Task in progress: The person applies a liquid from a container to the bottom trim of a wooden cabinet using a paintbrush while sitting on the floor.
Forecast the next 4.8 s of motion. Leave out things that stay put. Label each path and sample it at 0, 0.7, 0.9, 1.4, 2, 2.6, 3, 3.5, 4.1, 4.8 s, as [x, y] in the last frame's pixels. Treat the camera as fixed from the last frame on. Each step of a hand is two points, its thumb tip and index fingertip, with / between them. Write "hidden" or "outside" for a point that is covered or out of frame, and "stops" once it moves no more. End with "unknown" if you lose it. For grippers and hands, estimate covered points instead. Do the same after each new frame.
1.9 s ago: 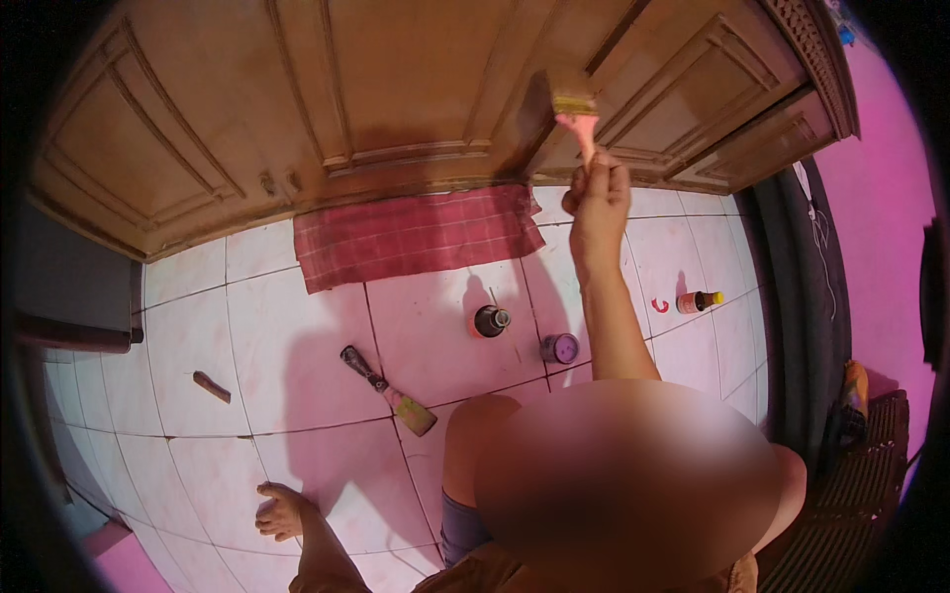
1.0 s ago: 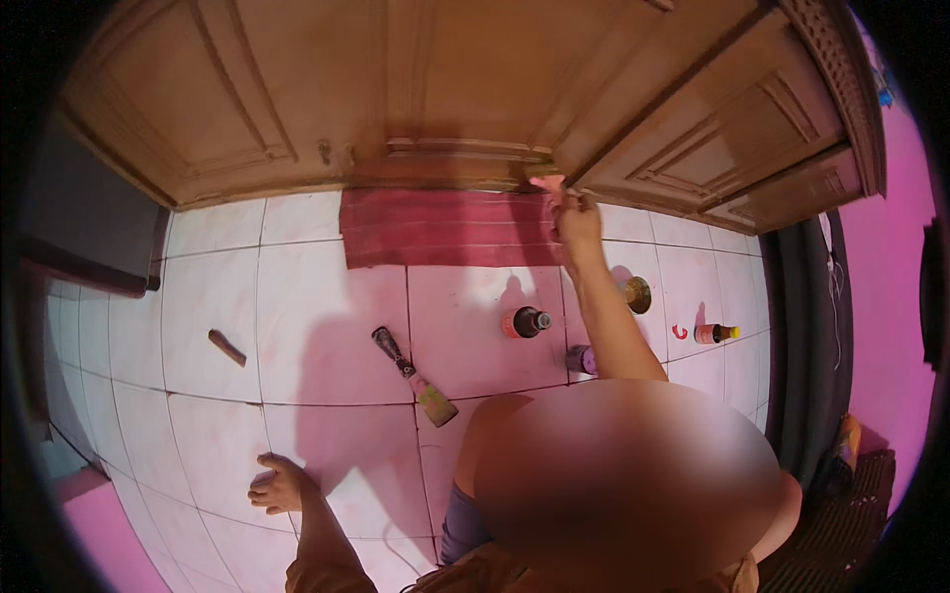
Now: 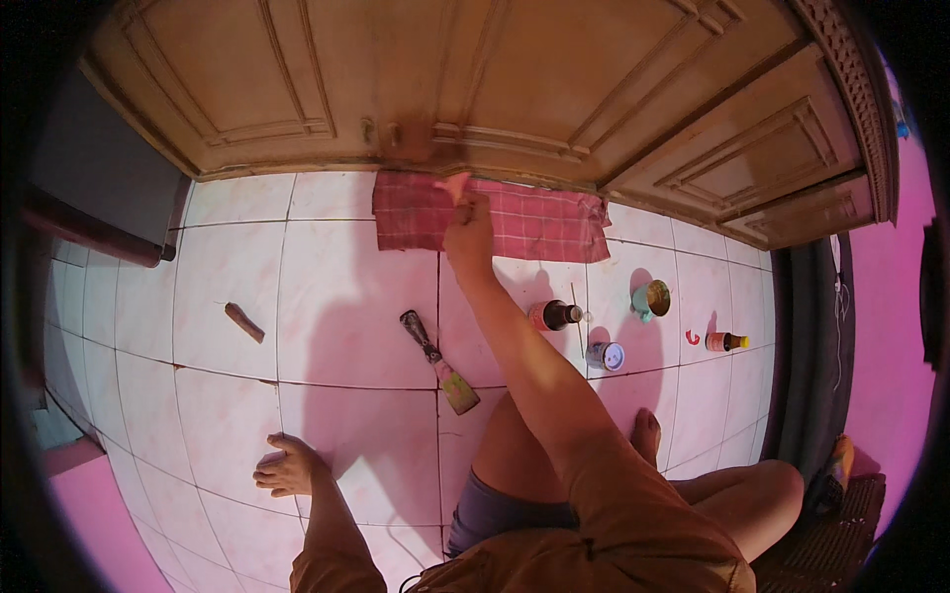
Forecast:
paintbrush with pink handle: [456, 184] [480, 172] [411, 180] [542, 182] [461, 174] [431, 147] [427, 155] [404, 163] [413, 178] [417, 183]
right hand: [469, 205]/[470, 197] [471, 180]/[476, 178] [423, 209]/[419, 192] [533, 191]/[542, 185] [462, 201]/[448, 166] [445, 170]/[428, 141] [438, 172]/[436, 152] [407, 187]/[414, 163] [412, 204]/[424, 174] [429, 212]/[428, 182]

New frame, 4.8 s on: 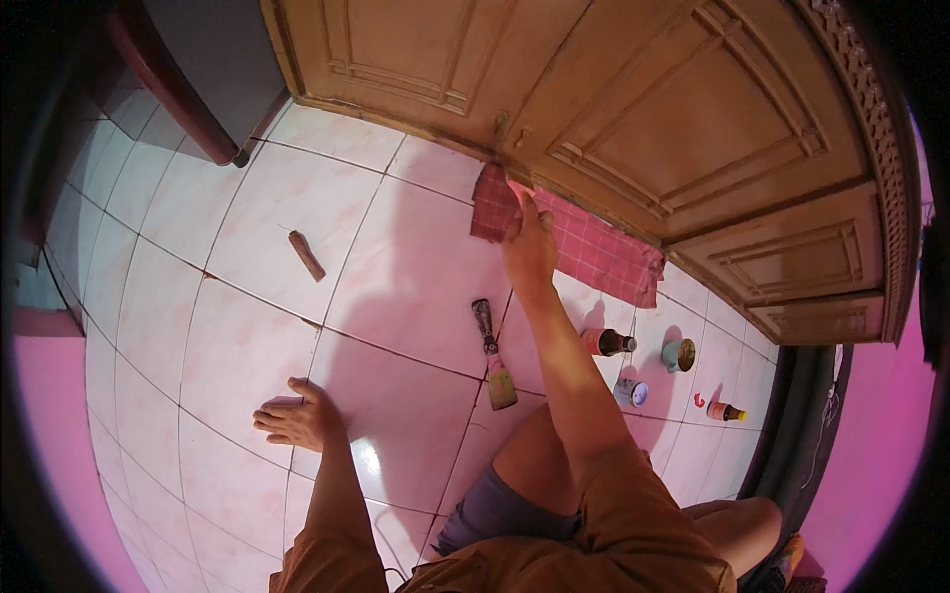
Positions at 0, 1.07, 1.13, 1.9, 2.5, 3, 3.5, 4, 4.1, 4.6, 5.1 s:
paintbrush with pink handle: [520, 188] [548, 176] [545, 178] [572, 209] [592, 204] [597, 209] [600, 220] [657, 257] [655, 254] [664, 250] [654, 247]
right hand: [522, 218]/[529, 191] [533, 203]/[547, 179] [534, 210]/[547, 184] [559, 236]/[575, 212] [576, 233]/[592, 212] [577, 238]/[593, 222] [593, 248]/[603, 230] [661, 269]/[660, 256] [659, 267]/[657, 254] [667, 262]/[665, 246] [659, 265]/[660, 253]

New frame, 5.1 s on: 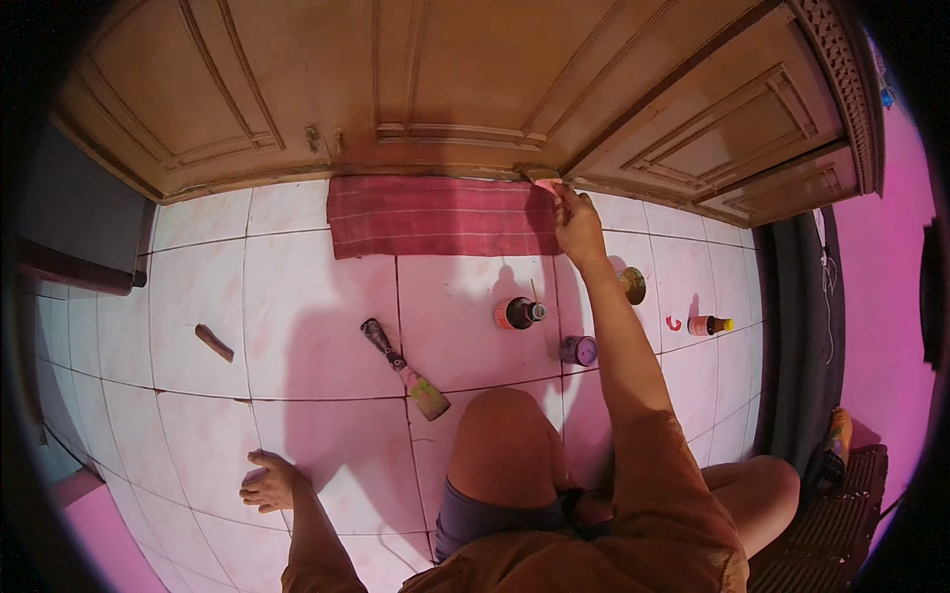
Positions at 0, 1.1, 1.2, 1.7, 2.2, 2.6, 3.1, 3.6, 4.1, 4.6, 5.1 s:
paintbrush with pink handle: [548, 184] [565, 188] [568, 179] [598, 179] [599, 181] [597, 183] [561, 185] [563, 188] [472, 199] [520, 173] [446, 159]
right hand: [562, 201]/[559, 187] [565, 209]/[569, 191] [570, 203]/[576, 184] [600, 207]/[602, 191] [599, 211]/[601, 196] [594, 213]/[598, 197] [569, 205]/[572, 190] [572, 208]/[575, 191] [493, 227]/[494, 201] [517, 200]/[524, 177] [462, 189]/[454, 160]

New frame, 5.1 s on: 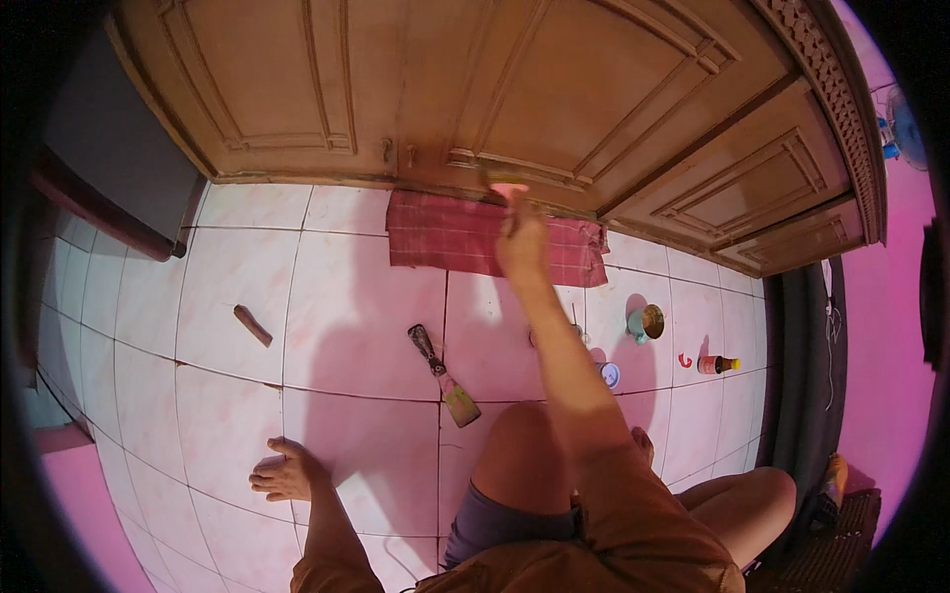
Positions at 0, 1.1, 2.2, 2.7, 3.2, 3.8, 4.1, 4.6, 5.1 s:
paintbrush with pink handle: [508, 188] [489, 186] [547, 201] [488, 174] [572, 196] [535, 198] [457, 189] [484, 187] [547, 196]
right hand: [519, 217]/[515, 190] [497, 218]/[498, 191] [541, 227]/[550, 201] [496, 206]/[498, 177] [565, 216]/[569, 189] [526, 224]/[530, 199] [471, 218]/[470, 191] [488, 211]/[492, 188] [544, 213]/[540, 191]

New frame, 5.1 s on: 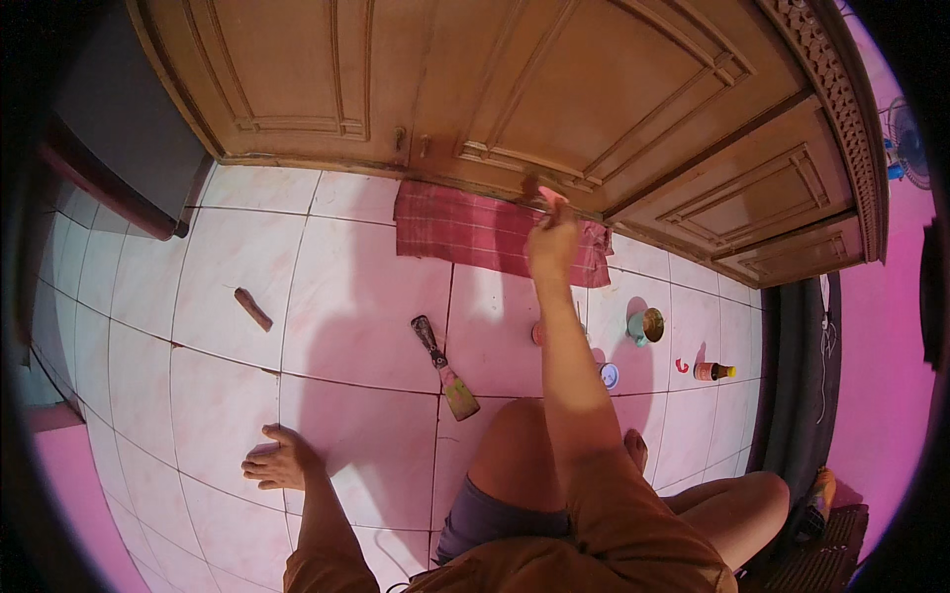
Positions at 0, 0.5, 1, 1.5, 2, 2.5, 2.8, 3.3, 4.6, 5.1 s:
paintbrush with pink handle: [552, 194] [599, 224] [597, 215] [557, 194] [806, 333] [797, 422] [802, 441] [798, 447] [789, 457] [789, 454]
uncapped dark bottle with red label: [539, 334] [539, 334] [539, 334] [539, 334] [539, 334] [539, 334] [546, 328] [560, 331] [688, 380] [697, 379]
left hand: [267, 428]/[252, 457] [265, 429]/[248, 457] [261, 431]/[246, 461] [264, 425]/[252, 454] [261, 413]/[244, 441] [494, 347]/[483, 299] [518, 347]/[515, 302] [537, 339]/[534, 314] [676, 389]/[683, 366] [682, 391]/[687, 362]
right hand: [549, 211]/[545, 189] [609, 235]/[606, 227] [593, 222]/[583, 210] [571, 213]/[566, 203] [815, 370]/[802, 357] [791, 450]/[784, 438] [797, 461]/[790, 449] [794, 468]/[786, 457] [784, 479]/[777, 470] [784, 476]/[777, 467]

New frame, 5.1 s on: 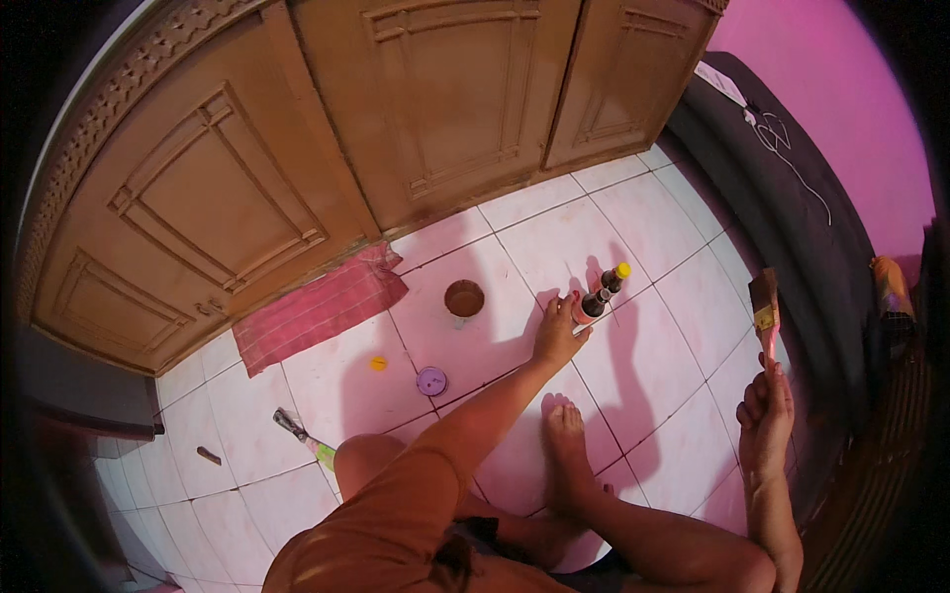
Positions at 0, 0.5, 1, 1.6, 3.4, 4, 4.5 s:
paintbrush with pink handle: [767, 326] [685, 279] [378, 316] [338, 338] [178, 304] [186, 330] [181, 325]
left hand: [589, 327]/[571, 295] [332, 388]/[337, 394] [272, 549]/[282, 574] [270, 547]/[280, 576] unknown
right hand: [778, 364]/[761, 355] [717, 336]/[703, 328] [419, 357]/[427, 349] [368, 350]/[376, 354] [184, 320]/[179, 311] [188, 334]/[187, 332] [183, 333]/[181, 321]

